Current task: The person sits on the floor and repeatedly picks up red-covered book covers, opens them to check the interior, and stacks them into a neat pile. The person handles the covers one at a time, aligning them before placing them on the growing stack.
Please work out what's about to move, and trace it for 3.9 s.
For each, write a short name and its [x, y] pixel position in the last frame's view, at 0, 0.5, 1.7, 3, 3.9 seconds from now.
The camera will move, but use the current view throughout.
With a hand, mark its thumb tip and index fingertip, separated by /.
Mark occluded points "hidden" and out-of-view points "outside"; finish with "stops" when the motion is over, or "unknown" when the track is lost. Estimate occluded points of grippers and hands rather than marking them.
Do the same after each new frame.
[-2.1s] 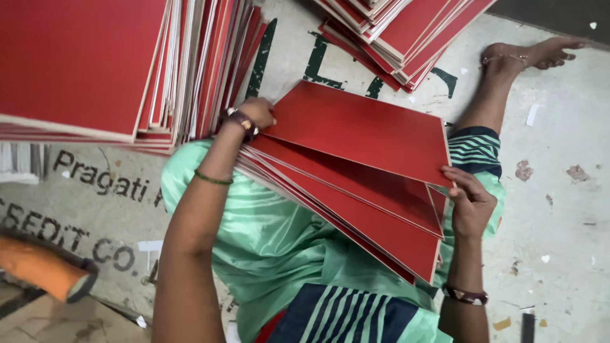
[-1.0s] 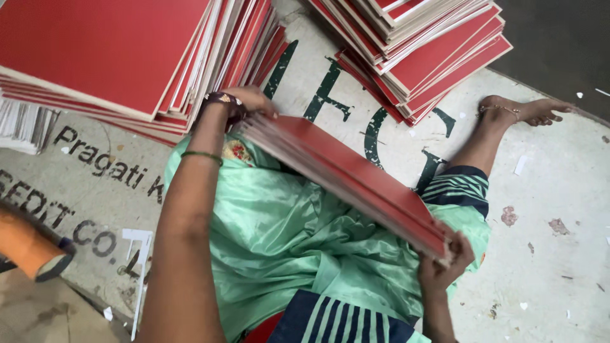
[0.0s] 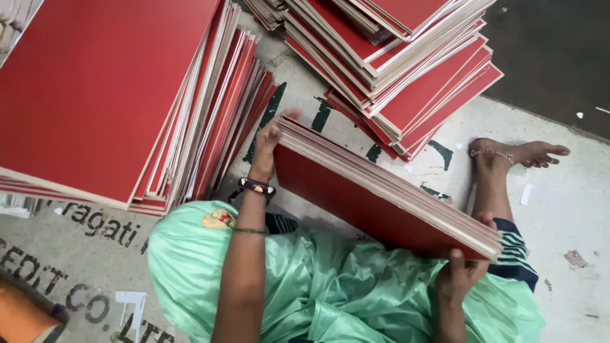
bundle of red book covers: [376, 192] [380, 184] outside [93, 150] [93, 150]
bundle of red book covers: [410, 13] [410, 13] [410, 13] [410, 13] [384, 1]
left hand: [271, 128]/[292, 109] [267, 124]/[282, 122] outside [381, 88]/[379, 42] [404, 127]/[409, 114]
right hand: [458, 251]/[493, 221] [444, 232]/[448, 215] outside [414, 195]/[414, 178] [485, 30]/[478, 30]

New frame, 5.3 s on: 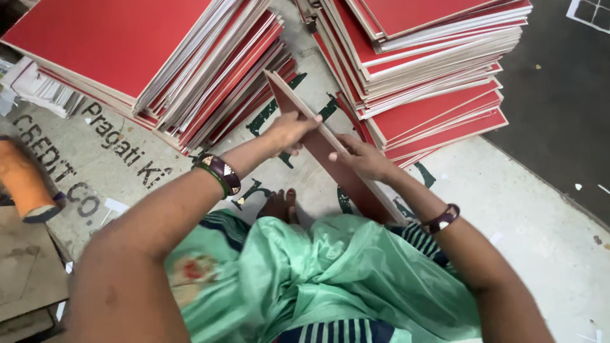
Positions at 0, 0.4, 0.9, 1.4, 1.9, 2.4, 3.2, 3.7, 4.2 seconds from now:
bundle of red book covers: [332, 152] [328, 146] [321, 144] [329, 138] [331, 135] [322, 152] [328, 132] [342, 134] [338, 132]
left hand: [320, 120]/[307, 124] [328, 132]/[328, 137] [318, 145]/[320, 144] [321, 141]/[322, 142] [322, 134]/[324, 135] [313, 149]/[315, 146] [330, 135]/[328, 138] [331, 126]/[330, 125] [331, 124]/[330, 126]
right hand: [330, 157]/[332, 137] [346, 150]/[336, 145] [339, 160]/[327, 148] [343, 157]/[332, 147] [340, 144]/[330, 130] [383, 131]/[380, 109] [347, 166]/[343, 148] [368, 144]/[359, 134] [398, 125]/[401, 117]

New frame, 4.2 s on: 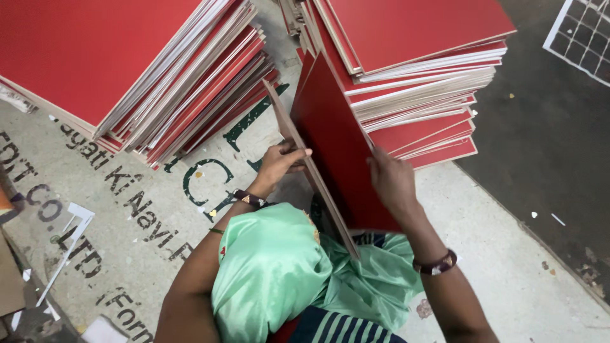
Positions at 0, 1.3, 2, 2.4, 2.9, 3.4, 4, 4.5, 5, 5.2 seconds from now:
bundle of red book covers: [310, 167] [325, 152] [327, 151] [331, 134] [332, 142] [330, 133] [332, 142] [332, 143] [335, 147] [334, 132]
left hand: [307, 150]/[306, 150] [310, 152]/[309, 152] [307, 152]/[306, 149] [310, 151]/[309, 151] [311, 152]/[312, 148] [310, 152]/[311, 149] [309, 152]/[310, 146] [305, 154]/[306, 147] [298, 158]/[295, 148] [297, 158]/[293, 148]
right hand: [370, 158]/[374, 150] [373, 156]/[379, 133] [359, 176]/[363, 163] [383, 156]/[383, 133] [344, 170]/[343, 162] [379, 143]/[386, 114] [321, 178]/[317, 171] [322, 176]/[317, 169] [375, 174]/[378, 153] [376, 149]/[387, 120]

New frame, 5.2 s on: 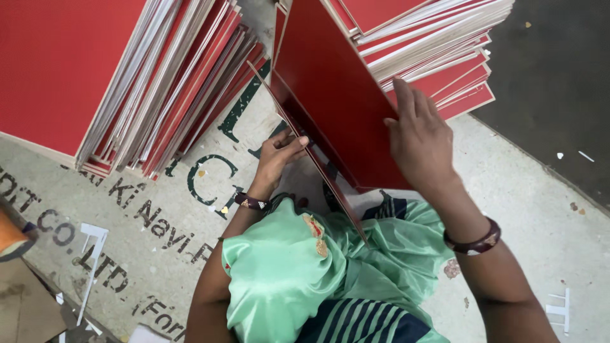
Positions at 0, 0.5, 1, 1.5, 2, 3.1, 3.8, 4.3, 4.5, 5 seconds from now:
bundle of red book covers: [338, 105] [339, 120] [329, 122] [342, 109] [336, 116] [322, 125] [52, 4] [58, 15] stops
bundle of red book covers: [381, 11] [381, 11] [381, 11] [381, 11] [381, 11] [381, 11] [381, 11] [381, 11] [381, 11] outside
left hand: [302, 139]/[295, 128] [301, 139]/[301, 129] [283, 154]/[286, 151] [276, 92]/[257, 75] [290, 19]/[286, 14] [235, 146]/[228, 137] [10, 63]/outside [72, 140]/[33, 127] [204, 132]/[196, 118] [318, 143]/[320, 137]
right hand: [389, 119]/[399, 84] [343, 149]/[343, 138] [377, 135]/[380, 111] [409, 177]/[452, 156] [373, 174]/[401, 161] [397, 140]/[402, 129] outside [231, 30]/[223, 3] [299, 63]/[298, 47] [361, 37]/outside

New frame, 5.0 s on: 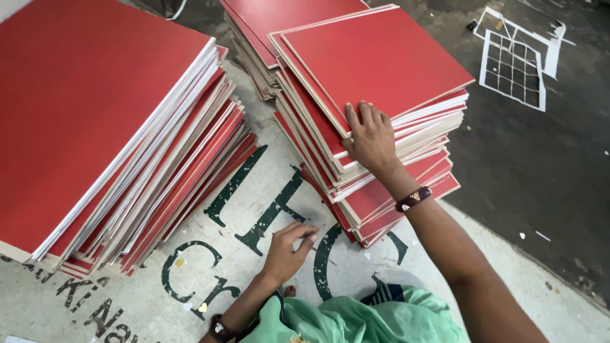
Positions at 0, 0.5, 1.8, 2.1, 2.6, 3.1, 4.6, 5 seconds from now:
bundle of red book covers: [372, 69] [378, 80] [382, 170] [349, 170] [321, 202] [323, 202] [320, 199] [319, 199]
left hand: [314, 236]/[315, 229] [310, 225]/[312, 220] [315, 239]/[325, 232] [351, 264]/[381, 296] [304, 231]/[306, 227] [308, 201]/[312, 178] [288, 260]/[292, 258] [298, 237]/[294, 227]
right hand: [348, 140]/[352, 107] [388, 166]/[391, 134] [407, 213]/[415, 195] [391, 205]/[397, 170] [329, 196]/[340, 172] [328, 186]/[332, 174] [332, 183]/[340, 167] [332, 185]/[337, 171]

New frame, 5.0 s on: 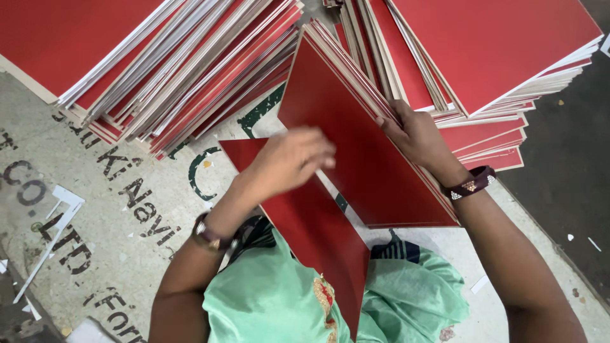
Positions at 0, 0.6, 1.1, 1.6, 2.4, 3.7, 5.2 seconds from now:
left hand: [329, 164]/[328, 153] [289, 58]/[289, 34] [292, 54]/[286, 48] [278, 57]/[273, 58] [279, 57]/[274, 61] [220, 146]/[224, 144] [201, 141]/[200, 144]
right hand: [380, 120]/[390, 107] [375, 125]/[385, 107] [370, 127]/[381, 108] [371, 129]/[381, 111] [362, 150]/[386, 88] [389, 127]/[390, 87] [378, 138]/[391, 91]

